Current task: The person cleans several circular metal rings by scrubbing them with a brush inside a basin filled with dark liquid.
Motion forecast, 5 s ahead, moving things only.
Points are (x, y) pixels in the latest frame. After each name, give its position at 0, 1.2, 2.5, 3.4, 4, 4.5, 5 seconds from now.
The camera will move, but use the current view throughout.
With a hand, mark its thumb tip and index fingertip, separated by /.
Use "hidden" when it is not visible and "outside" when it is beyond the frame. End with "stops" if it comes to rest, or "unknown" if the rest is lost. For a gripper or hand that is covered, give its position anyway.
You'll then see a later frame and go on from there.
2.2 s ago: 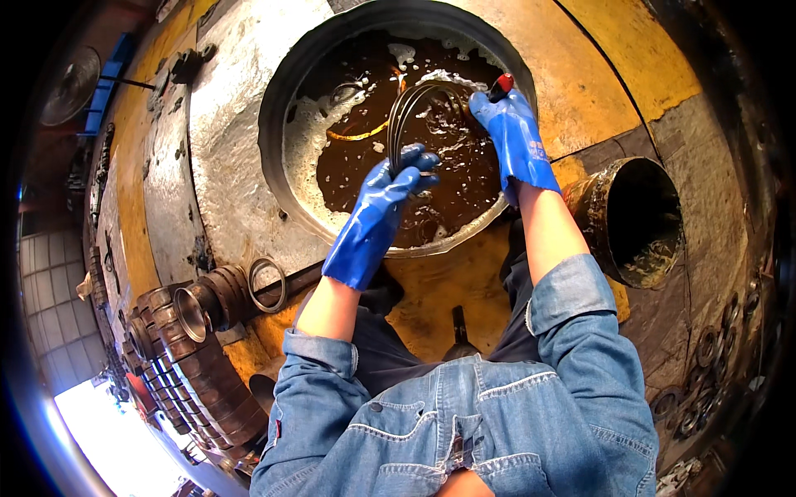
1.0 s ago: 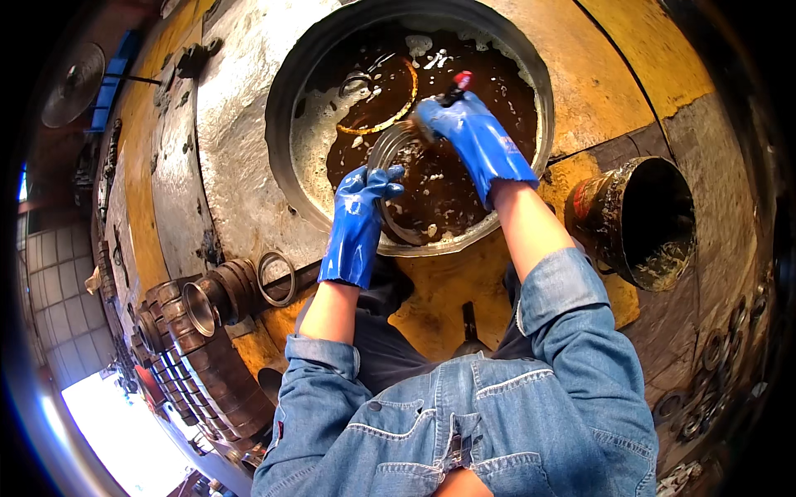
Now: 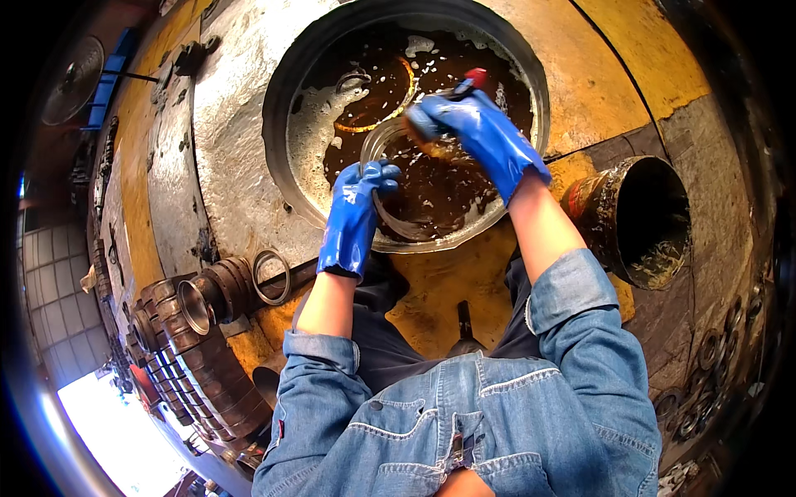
bunch of thin metal rings: (404, 178) (434, 139) (406, 171) (404, 178) (398, 184) (387, 144) (400, 135)
brush with red-tipped black handle: (448, 101) (495, 89) (454, 101) (438, 102) (415, 115) (423, 112) (424, 138)
left hand: (376, 162)/(386, 162) (422, 153)/(434, 141) (388, 162)/(389, 154) (363, 161)/(373, 160) (373, 163)/(377, 158) (364, 133)/(376, 128) (364, 141)/(381, 131)
right hand: (429, 111)/(428, 122) (477, 89)/(486, 96) (437, 109)/(445, 119) (425, 107)/(423, 125) (414, 119)/(414, 134) (417, 114)/(417, 103) (405, 157)/(422, 166)

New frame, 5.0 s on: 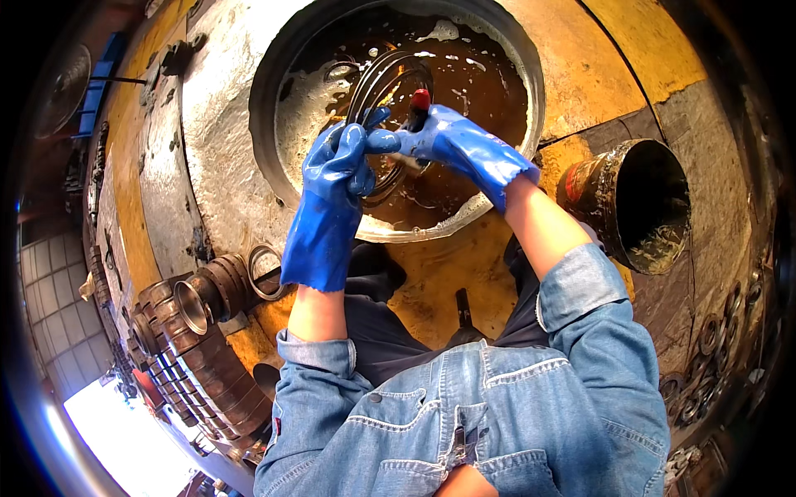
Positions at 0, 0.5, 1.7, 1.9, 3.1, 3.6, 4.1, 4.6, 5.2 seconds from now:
bunch of thin metal rings: (389, 122) (396, 123) (383, 141) (390, 138) (412, 164) (393, 169) (382, 179) (390, 170) (381, 164)
brush with red-tipped black handle: (414, 124) (414, 132) (402, 119) (417, 126) (417, 152) (431, 108) (407, 99) (449, 101) (390, 210)
left hand: (351, 129)/(370, 119) (350, 125)/(373, 120) (352, 135)/(384, 131) (358, 137)/(393, 139) (381, 146)/(381, 102) (355, 152)/(369, 148) (366, 161)/(374, 152) (364, 150)/(373, 148) (358, 154)/(380, 149)
right hand: (396, 145)/(413, 153) (398, 148)/(411, 159) (410, 114)/(407, 102) (411, 135)/(425, 129) (424, 172)/(432, 161) (413, 116)/(429, 119) (377, 126)/(380, 131) (435, 103)/(447, 110) (387, 222)/(385, 214)

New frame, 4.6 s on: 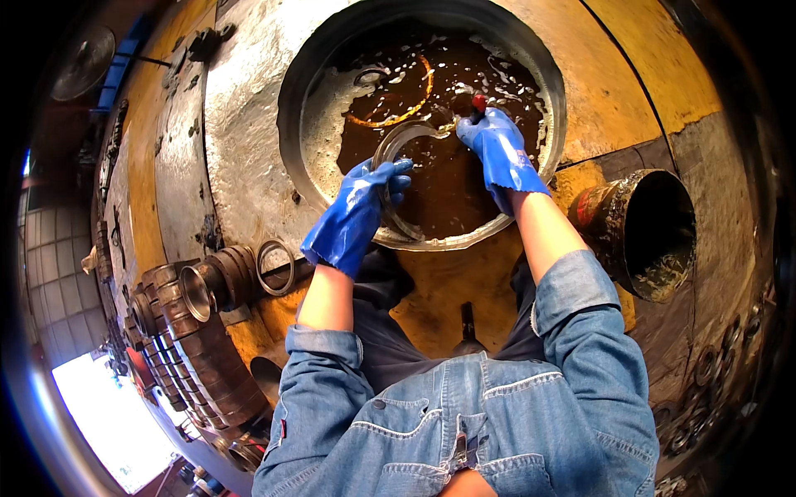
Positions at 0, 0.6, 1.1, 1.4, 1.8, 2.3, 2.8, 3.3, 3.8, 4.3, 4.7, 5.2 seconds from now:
bunch of thin metal rings: (410, 180) (402, 173) (421, 182) (407, 187) (408, 184) (412, 182) (414, 180) (431, 176) (410, 176) (405, 177) (413, 180) (410, 182)
brush with red-tipped black handle: (473, 118) (407, 219) (461, 153) (404, 168) (425, 218) (425, 178) (407, 153) (488, 112) (479, 105) (442, 111) (461, 110) (423, 124)
left hand: (388, 159)/(395, 157) (381, 162)/(402, 159) (383, 150)/(406, 153) (366, 143)/(398, 144) (364, 146)/(400, 152) (365, 141)/(409, 149) (356, 135)/(403, 143) (411, 158)/(428, 159) (386, 161)/(401, 164) (385, 173)/(391, 165) (396, 173)/(398, 161) (396, 173)/(398, 161)
right hand: (459, 119)/(469, 127) (403, 230)/(401, 223) (457, 160)/(468, 153) (394, 172)/(401, 167) (422, 228)/(426, 222) (420, 196)/(419, 193) (400, 174)/(404, 166) (476, 121)/(487, 128) (467, 108)/(459, 111) (406, 130)/(413, 132) (455, 111)/(462, 116) (406, 132)/(406, 131)

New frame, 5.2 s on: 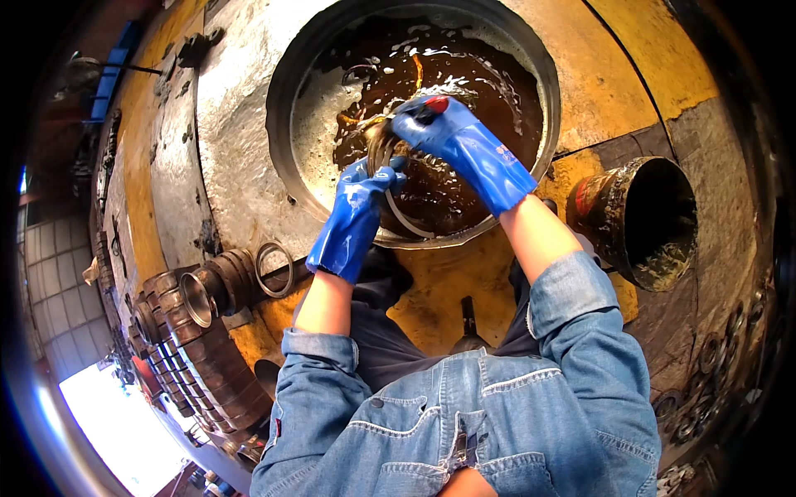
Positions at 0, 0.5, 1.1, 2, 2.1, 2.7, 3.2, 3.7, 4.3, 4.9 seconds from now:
bunch of thin metal rings: (405, 178) (409, 173) (411, 172) (395, 185) (411, 170) (447, 131) (407, 177) (403, 177) (401, 181) (433, 136)
brush with red-tipped black handle: (417, 118) (443, 116) (430, 114) (390, 139) (425, 107) (508, 92) (456, 100) (434, 101) (404, 121) (490, 97)
left hand: (392, 169)/(393, 157) (388, 166)/(392, 156) (397, 166)/(397, 152) (387, 173)/(390, 158) (400, 166)/(401, 149) (434, 148)/(444, 137) (374, 161)/(381, 156) (382, 161)/(386, 155) (383, 167)/(384, 149) (415, 150)/(422, 136)
right hand: (400, 127)/(400, 126) (431, 114)/(438, 119) (414, 118)/(411, 116) (377, 140)/(388, 143) (411, 110)/(415, 116) (496, 88)/(501, 99) (443, 101)/(439, 124) (407, 105)/(411, 118) (387, 129)/(392, 134) (477, 100)/(491, 108)

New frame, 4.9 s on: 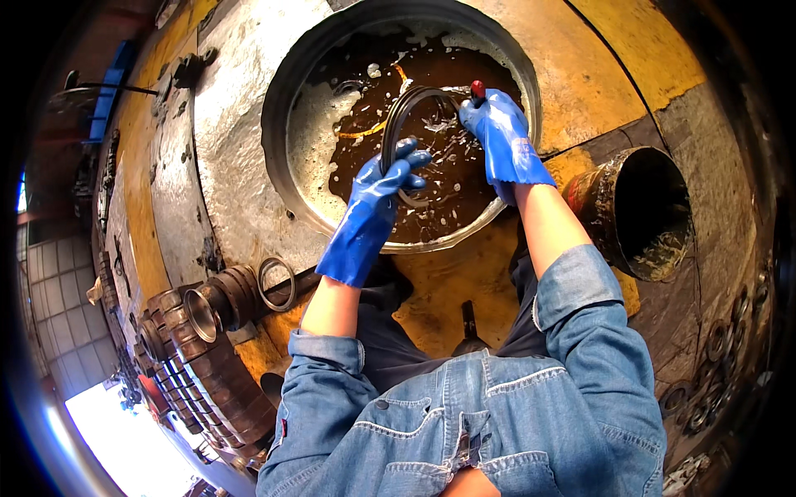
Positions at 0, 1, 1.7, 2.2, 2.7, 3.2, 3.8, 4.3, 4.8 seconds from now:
bunch of thin metal rings: (422, 143) (392, 190) (423, 173) (394, 184) (392, 183) (403, 180) (417, 165) (390, 184) (395, 181)
brush with red-tipped black handle: (476, 102) (401, 118) (477, 98) (463, 101) (432, 105) (457, 109) (494, 97) (394, 123) (416, 109)
left hand: (404, 158)/(411, 144) (370, 174)/(374, 168) (406, 157)/(419, 153) (369, 171)/(380, 170) (377, 174)/(380, 166) (385, 171)/(388, 162) (390, 154)/(415, 158) (374, 174)/(374, 166) (383, 174)/(383, 164)
right hand: (464, 106)/(478, 113) (374, 126)/(370, 140) (457, 105)/(466, 111) (447, 109)/(455, 127) (419, 111)/(420, 121) (435, 119)/(442, 127) (476, 103)/(488, 113) (372, 134)/(384, 140) (398, 128)/(405, 129)

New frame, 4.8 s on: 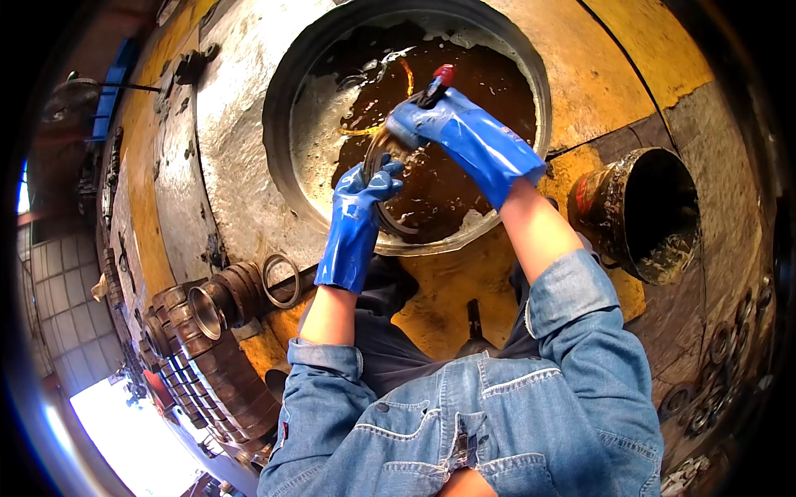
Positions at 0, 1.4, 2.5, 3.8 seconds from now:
bunch of thin metal rings: (399, 180) (396, 180) (416, 167) (401, 169)
brush with red-tipped black handle: (420, 107) (447, 102) (503, 92) (448, 117)
left hand: (388, 173)/(387, 163) (373, 169)/(376, 162) (395, 154)/(415, 157) (379, 152)/(397, 151)
right hand: (402, 127)/(409, 128) (437, 105)/(441, 118) (488, 99)/(496, 103) (440, 132)/(454, 123)

